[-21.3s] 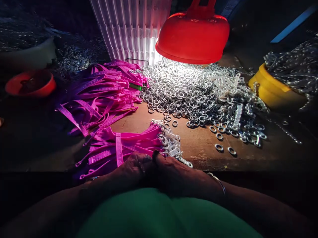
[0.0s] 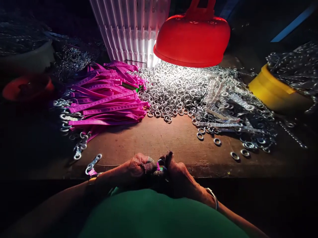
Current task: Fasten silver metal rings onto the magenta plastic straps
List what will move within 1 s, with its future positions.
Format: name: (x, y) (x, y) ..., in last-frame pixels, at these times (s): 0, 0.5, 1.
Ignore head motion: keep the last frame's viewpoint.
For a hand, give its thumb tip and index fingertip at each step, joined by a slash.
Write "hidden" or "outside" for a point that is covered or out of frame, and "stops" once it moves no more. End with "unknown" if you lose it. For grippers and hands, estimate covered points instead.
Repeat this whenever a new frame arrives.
left hand: (160, 166)/(151, 173) (159, 167)/(152, 174) (155, 161)/(155, 172)

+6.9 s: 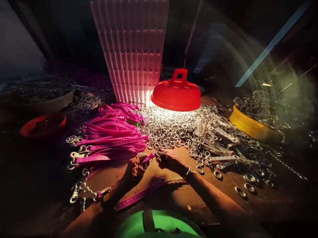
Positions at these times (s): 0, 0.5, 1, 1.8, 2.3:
magenta strap with metal clip: (148, 159) (114, 186) (101, 192) (140, 153) (145, 154)
silver metal ring: (157, 155) (154, 164) (150, 159) hidden hidden
right hand: (159, 154)/(159, 156) (156, 159)/(155, 163) (156, 161)/(154, 160) (156, 147)/(156, 148) (154, 154)/(154, 156)

